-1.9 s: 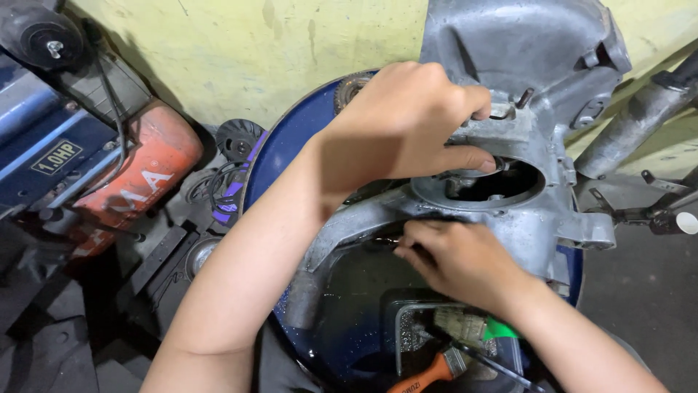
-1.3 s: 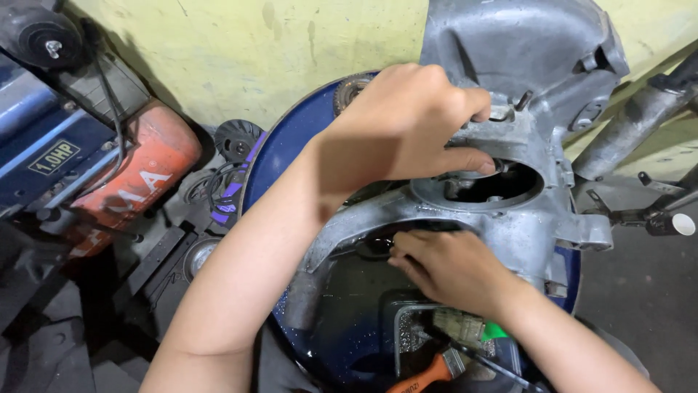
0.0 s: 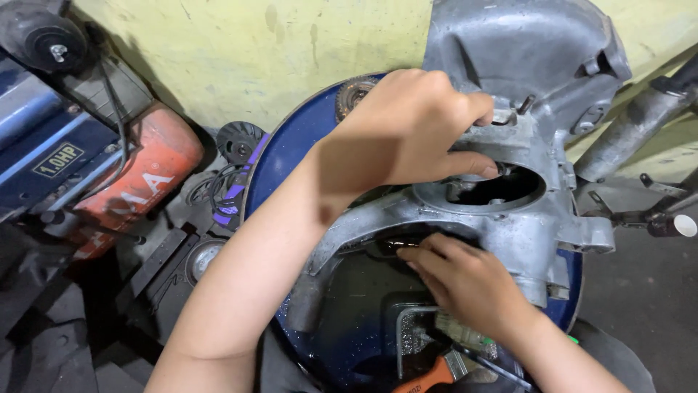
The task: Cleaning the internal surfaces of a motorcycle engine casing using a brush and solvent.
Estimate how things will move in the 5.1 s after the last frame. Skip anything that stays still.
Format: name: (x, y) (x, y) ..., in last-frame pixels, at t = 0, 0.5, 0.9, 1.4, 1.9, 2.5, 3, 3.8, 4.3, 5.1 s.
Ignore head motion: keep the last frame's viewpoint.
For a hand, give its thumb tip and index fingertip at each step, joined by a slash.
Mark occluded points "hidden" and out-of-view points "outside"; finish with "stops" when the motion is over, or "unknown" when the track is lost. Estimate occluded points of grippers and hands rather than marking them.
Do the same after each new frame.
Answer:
thin dark scraper blade: (388, 250) (387, 249) (387, 246) (389, 248) (384, 255) (394, 243) (393, 241) (403, 238) (384, 245) (407, 239)
left hand: (488, 171)/(461, 126) (489, 173)/(459, 129) (493, 174)/(465, 128) (490, 172)/(469, 126) (493, 172)/(471, 126) (492, 171)/(470, 128) (493, 173)/(482, 125) (472, 156)/(452, 144) (462, 141)/(443, 154) (460, 147)/(444, 153)
right hand: (417, 268)/(401, 251) (414, 265)/(391, 251) (416, 263)/(390, 246) (417, 263)/(396, 245) (416, 283)/(391, 257) (432, 264)/(402, 243) (423, 262)/(399, 243) (430, 256)/(407, 239) (417, 269)/(388, 248) (433, 252)/(414, 243)

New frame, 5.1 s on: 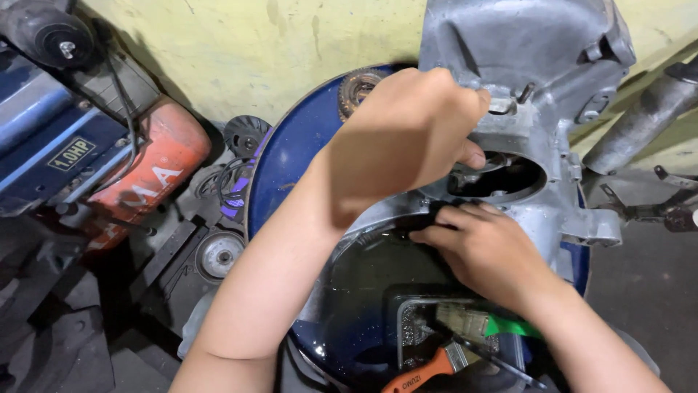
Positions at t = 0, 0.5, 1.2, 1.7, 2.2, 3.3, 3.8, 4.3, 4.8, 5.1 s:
thin dark scraper blade: (407, 231) (396, 233) (411, 227) (395, 226) (385, 239) (391, 233) (383, 242) (389, 237) (385, 241) (381, 244)
left hand: (458, 138)/(441, 144) (468, 145)/(440, 141) (468, 149)/(439, 139) (475, 150)/(435, 138) (476, 149)/(436, 137) (476, 148)/(442, 135) (462, 130)/(437, 142) (477, 149)/(438, 136) (467, 138)/(435, 142) (471, 141)/(435, 144)
right hand: (432, 245)/(414, 235) (423, 248)/(399, 236) (434, 237)/(417, 229) (411, 238)/(400, 226) (412, 246)/(390, 239) (423, 250)/(395, 233) (413, 258)/(389, 244) (422, 254)/(396, 238) (415, 260)/(392, 243) (413, 263)/(387, 246)

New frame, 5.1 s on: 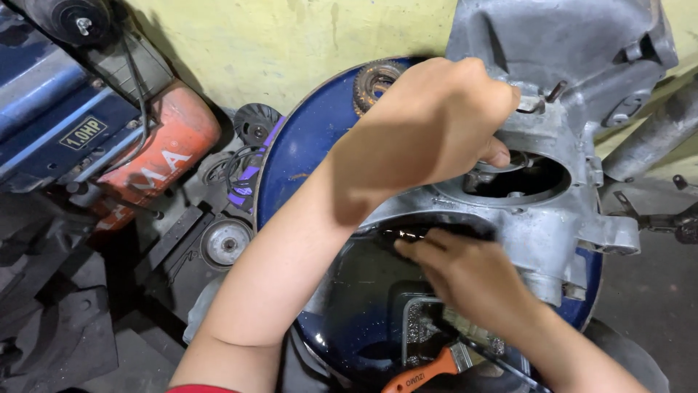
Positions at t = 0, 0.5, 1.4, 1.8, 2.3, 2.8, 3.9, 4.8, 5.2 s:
left hand: (493, 138)/(457, 140) (489, 136)/(457, 135) (489, 135)/(457, 138) (492, 133)/(457, 136) (488, 128)/(458, 139) (494, 131)/(460, 135) (490, 131)/(458, 138) (479, 127)/(454, 140) (478, 130)/(458, 142)
right hand: (424, 261)/(398, 243) (436, 251)/(408, 234) (431, 263)/(398, 243) (426, 264)/(396, 246) (432, 264)/(402, 241) (431, 248)/(404, 234) (431, 253)/(407, 237) (428, 252)/(406, 233) (425, 260)/(401, 242)

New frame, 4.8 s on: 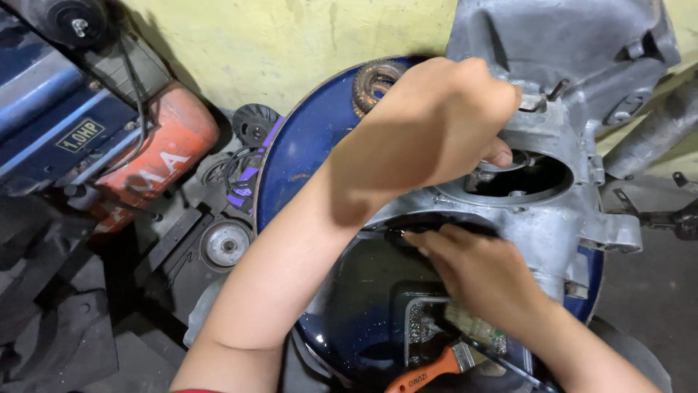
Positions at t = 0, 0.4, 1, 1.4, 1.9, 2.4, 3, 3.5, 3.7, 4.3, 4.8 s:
thin dark scraper blade: (398, 234) (394, 238) (390, 242) (393, 238) (393, 238) (412, 228) (394, 234) (398, 233) (421, 223) (422, 210) (397, 219)
left hand: (481, 127)/(456, 140) (480, 130)/(460, 142) (494, 141)/(459, 139) (491, 137)/(458, 139) (478, 125)/(468, 137) (501, 145)/(464, 129) (502, 144)/(461, 135) (504, 146)/(462, 132) (506, 146)/(465, 132) (506, 142)/(469, 125) (495, 142)/(462, 135)
right hand: (430, 253)/(407, 234) (427, 260)/(403, 243) (421, 266)/(397, 247) (424, 256)/(403, 240) (433, 266)/(403, 240) (446, 250)/(419, 229) (430, 259)/(402, 238) (429, 250)/(407, 233) (451, 239)/(431, 223) (451, 246)/(441, 218) (424, 253)/(412, 221)

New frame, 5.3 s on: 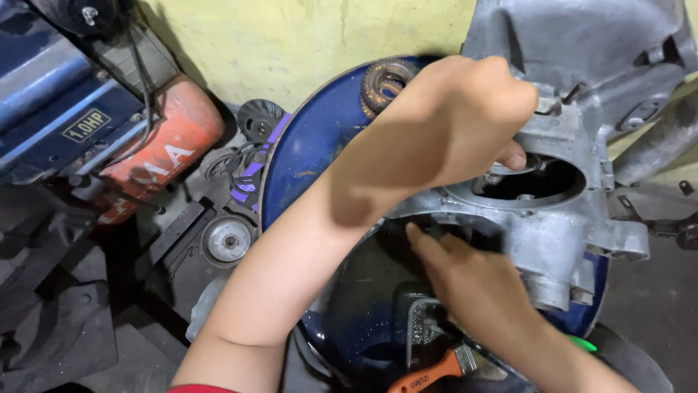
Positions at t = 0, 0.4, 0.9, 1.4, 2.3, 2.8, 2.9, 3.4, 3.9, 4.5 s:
gray metal engine casing: (554, 143) (553, 141) (553, 142) (555, 142) (553, 144) (552, 145) (552, 144) (549, 144) (549, 144) (534, 141)
thin dark scraper blade: (401, 224) (404, 217) (415, 222) (403, 221) (393, 220) (403, 224) (405, 223) (446, 233) (431, 220) (354, 205)
left hand: (526, 152)/(481, 133) (512, 145)/(480, 130) (517, 141)/(477, 133) (526, 152)/(486, 129) (525, 155)/(530, 95) (516, 156)/(529, 98) (505, 155)/(532, 96) (418, 246)/(424, 226) (397, 220)/(418, 221) (325, 199)/(330, 206)
right hand: (431, 264)/(413, 226) (435, 252)/(420, 218) (444, 253)/(433, 221) (429, 245)/(419, 219) (430, 246)/(421, 223) (433, 254)/(425, 225) (442, 254)/(434, 230) (448, 252)/(452, 232) (504, 242)/(494, 226) (559, 135)/(568, 97)

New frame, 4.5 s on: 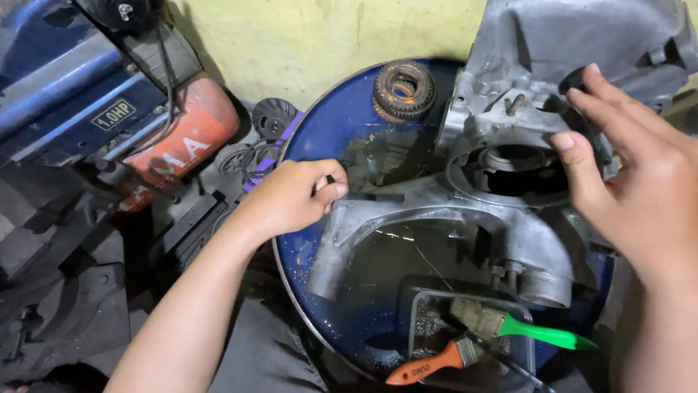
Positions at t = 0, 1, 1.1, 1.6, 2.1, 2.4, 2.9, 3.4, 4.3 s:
thin dark scraper blade: (365, 195) (369, 195) (361, 188) (347, 206) (348, 200) (345, 196) (366, 191) (384, 190) (378, 183)
left hand: (338, 189)/(342, 196) (377, 172)/(349, 169) (360, 160)/(340, 160) (347, 175)/(323, 170) (336, 169)/(317, 163) (341, 162)/(315, 157) (355, 160)/(339, 160) (370, 156)/(355, 160) (364, 150)/(346, 151)
right hand: (564, 130)/(573, 95) (558, 132)/(567, 111) (559, 134)/(565, 114) stops

